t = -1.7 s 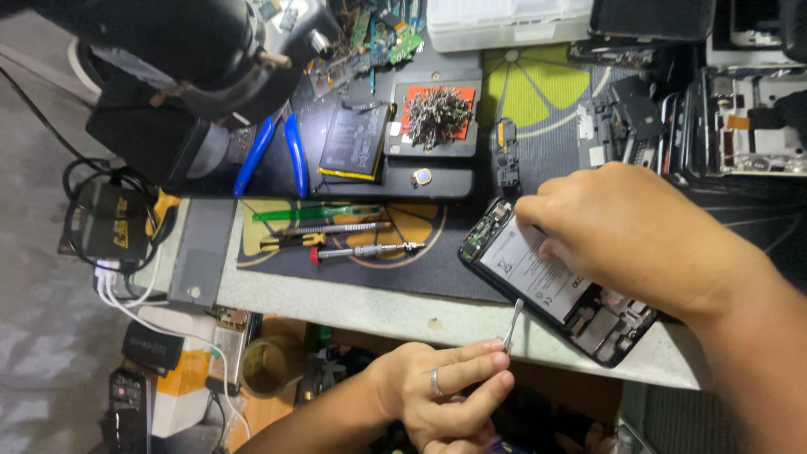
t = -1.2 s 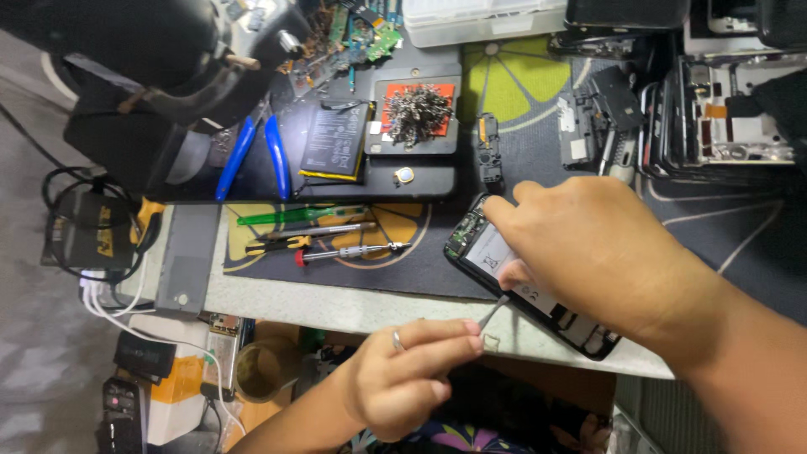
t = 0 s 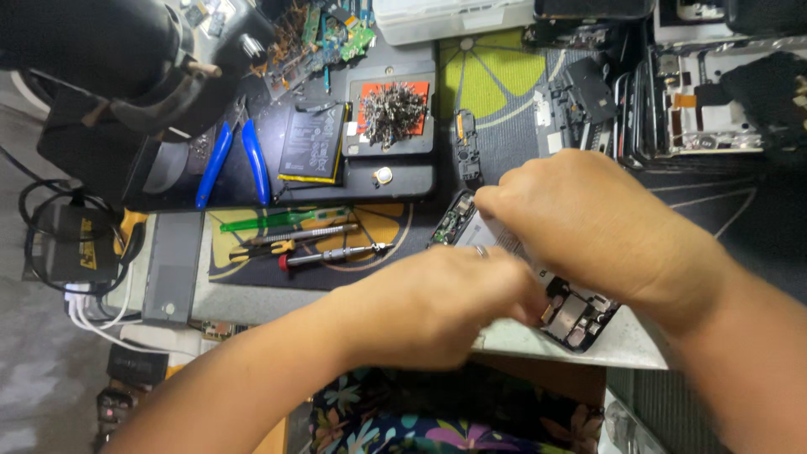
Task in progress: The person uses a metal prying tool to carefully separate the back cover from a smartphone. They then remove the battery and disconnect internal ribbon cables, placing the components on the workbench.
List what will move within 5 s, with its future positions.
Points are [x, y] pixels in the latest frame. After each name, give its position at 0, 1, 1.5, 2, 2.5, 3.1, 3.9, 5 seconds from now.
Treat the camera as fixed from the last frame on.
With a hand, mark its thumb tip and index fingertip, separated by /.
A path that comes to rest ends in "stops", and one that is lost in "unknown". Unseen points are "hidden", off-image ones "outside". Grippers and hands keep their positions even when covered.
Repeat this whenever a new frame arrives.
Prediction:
metal prying tool: hidden [509, 338] [516, 350] [516, 351] [498, 353] [497, 354] [476, 345] [479, 320]
left hand: [507, 325]/[538, 320] [494, 417]/[472, 428] [496, 424]/[471, 430] [492, 440]/[488, 422] [456, 404]/[448, 420] [457, 399]/[448, 418] [434, 388]/[420, 395] [444, 397]/[433, 380]
right hand: [512, 226]/[491, 209] [559, 292]/[534, 226] [560, 329]/[548, 258] [550, 326]/[548, 267] [545, 325]/[547, 276] [557, 329]/[548, 283] [537, 323]/[531, 280] [534, 326]/[541, 290]

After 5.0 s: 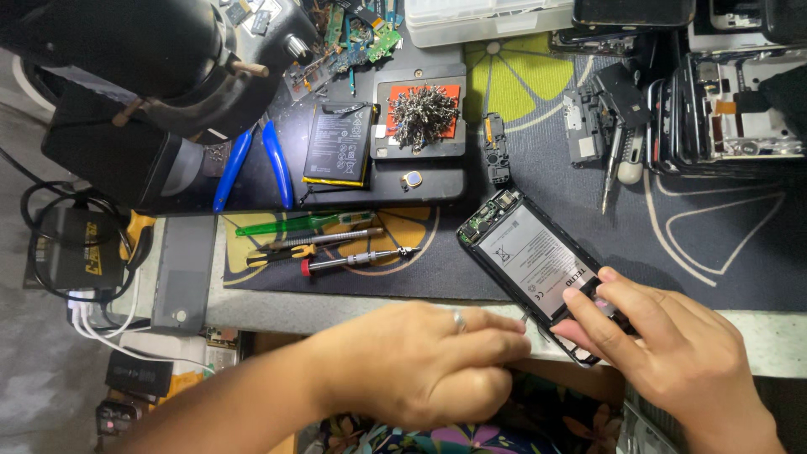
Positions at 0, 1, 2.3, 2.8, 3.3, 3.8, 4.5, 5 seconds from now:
opened black Tecno smartphone: [542, 271] [542, 274] [537, 280] [531, 285] [546, 315] [548, 313] [546, 316] [543, 318]
metal prying tool: [523, 320] [516, 344] [445, 293] [456, 323] [475, 374] [481, 372] [478, 372] [514, 382]
left hand: [490, 398]/[479, 381] [490, 392]/[463, 402] [414, 353]/[433, 332] [446, 379]/[451, 344] [472, 403]/[485, 398] [476, 397]/[488, 399] [471, 396]/[481, 401] [504, 405]/[513, 414]
right hand: [562, 328]/[572, 291] [554, 318]/[570, 268] [549, 327]/[558, 281] [506, 323]/[519, 255] [508, 359]/[507, 291] [511, 342]/[515, 289] [506, 346]/[511, 291] [600, 392]/[606, 289]

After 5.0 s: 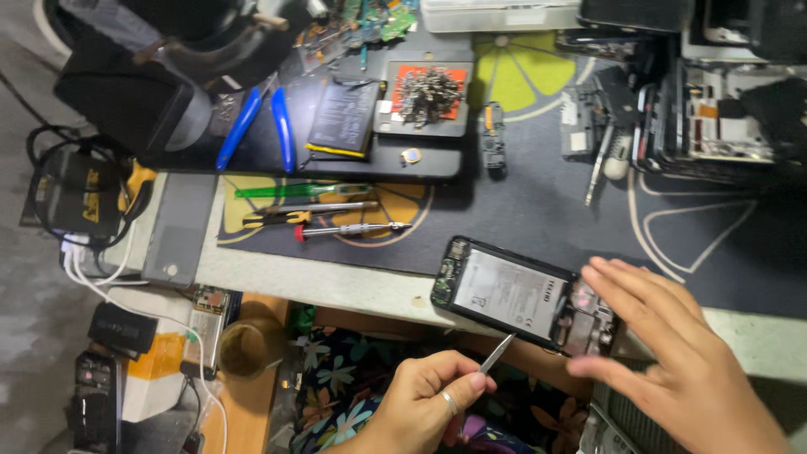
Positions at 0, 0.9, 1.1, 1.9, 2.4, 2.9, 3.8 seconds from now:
opened black Tecno smartphone: [525, 298] [501, 295] [501, 301] [507, 300] [503, 302] [495, 302] [500, 310]
metal prying tool: [492, 359] [478, 354] [477, 357] [456, 335] [465, 335] [463, 343] [457, 344]
left hand: [479, 380]/[487, 390] [467, 366]/[467, 379] [466, 368]/[468, 378] [444, 347]/[442, 366] [459, 346]/[467, 365] [459, 351]/[461, 374] [446, 357]/[451, 377]
right hand: [571, 371]/[586, 273] [526, 348]/[541, 279] [528, 353]/[545, 284] [528, 345]/[548, 278] [520, 366]/[536, 279] [485, 354]/[527, 277] [503, 354]/[522, 274]

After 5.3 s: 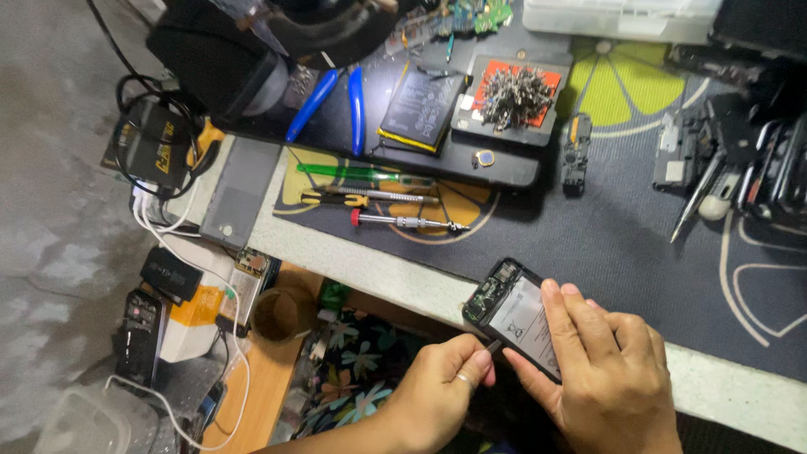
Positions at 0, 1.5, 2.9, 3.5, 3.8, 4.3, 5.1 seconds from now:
opened black Tecno smartphone: [551, 337] [575, 331] [573, 294] [571, 293] [573, 293] [608, 288] [606, 293]
metal prying tool: [492, 348] [488, 344] [500, 287] [471, 264] [482, 259] [514, 256] [523, 262]
left hand: [488, 356]/[485, 382] [480, 349]/[476, 377] [538, 341]/[515, 310] [458, 295]/[458, 272] [444, 282]/[447, 270] [473, 272]/[468, 263] [478, 279]/[480, 265]
right hand: [517, 346]/[552, 285] [512, 345]/[541, 286] [632, 370]/[614, 322] [527, 313]/[610, 245] [523, 302]/[613, 243] [572, 322]/[654, 235] [561, 306]/[611, 238]

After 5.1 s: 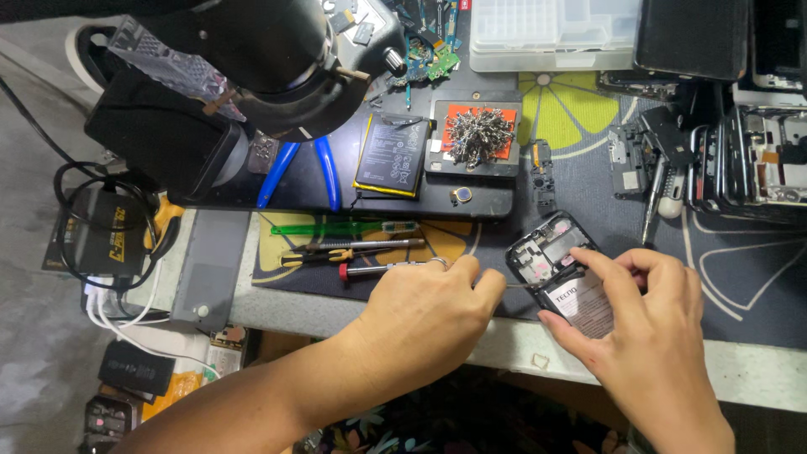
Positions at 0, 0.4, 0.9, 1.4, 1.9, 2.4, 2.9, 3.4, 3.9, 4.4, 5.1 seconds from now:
opened black Tecno smartphone: [586, 300] [582, 297] [584, 296] [601, 293] [600, 296] [599, 301] [597, 303] [586, 312] [586, 332] [577, 310] [575, 317]
metal prying tool: [512, 286] [513, 283] hidden hidden hidden hidden hidden [505, 327] [508, 346] [499, 307] [503, 321]
left hand: [474, 310]/[474, 296] [477, 306]/[472, 293] [485, 284]/[492, 269] [502, 294]/[511, 278] [495, 303]/[511, 289] [499, 315]/[514, 299] [496, 319]/[513, 301] [491, 328]/[498, 311] [471, 348]/[488, 326] [478, 317]/[476, 306] [494, 316]/[472, 309]
right hand: [550, 319]/[580, 251] [548, 316]/[582, 255] [550, 316]/[582, 248] [582, 335]/[573, 268] [588, 344]/[563, 283] [585, 345]/[564, 288] [587, 346]/[561, 289] [579, 357]/[564, 300] [577, 376]/[567, 288] [558, 341]/[571, 271] [561, 366]/[556, 275]

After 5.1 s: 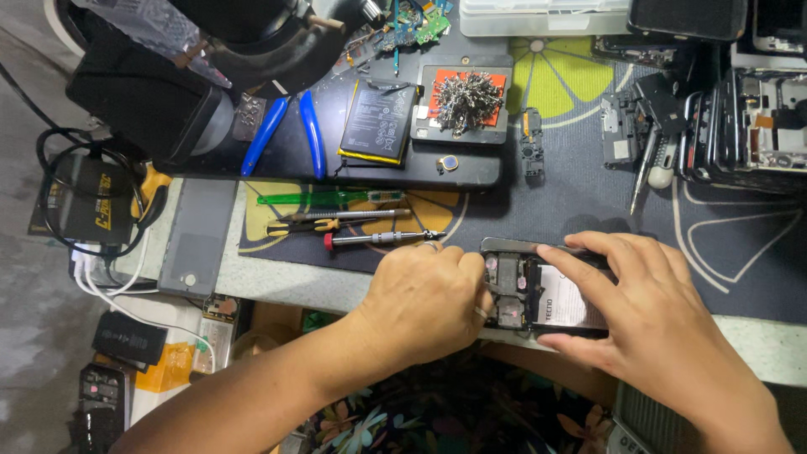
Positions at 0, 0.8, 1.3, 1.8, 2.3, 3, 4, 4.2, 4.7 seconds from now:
opened black Tecno smartphone: [566, 293] [580, 284] [568, 257] [568, 260] [563, 259] [556, 255] [555, 251] [557, 248] [564, 251]
metal prying tool: [493, 295] [507, 278] [509, 244] [506, 252] [501, 253] [491, 275] [506, 281] [491, 282] [495, 251]
left hand: [484, 290]/[461, 283] [490, 287]/[469, 280] [490, 246]/[464, 245] [493, 240]/[471, 245] [492, 238]/[467, 247] [454, 287]/[442, 286] [470, 296]/[457, 266] [472, 294]/[453, 261] [463, 269]/[459, 232]
right hand: [550, 342]/[548, 249] [553, 321]/[567, 224] [542, 295]/[560, 191] [536, 295]/[551, 196] [532, 297]/[546, 200] [530, 287]/[550, 194] [525, 281]/[555, 192] [524, 281]/[556, 193] [527, 284]/[575, 211]

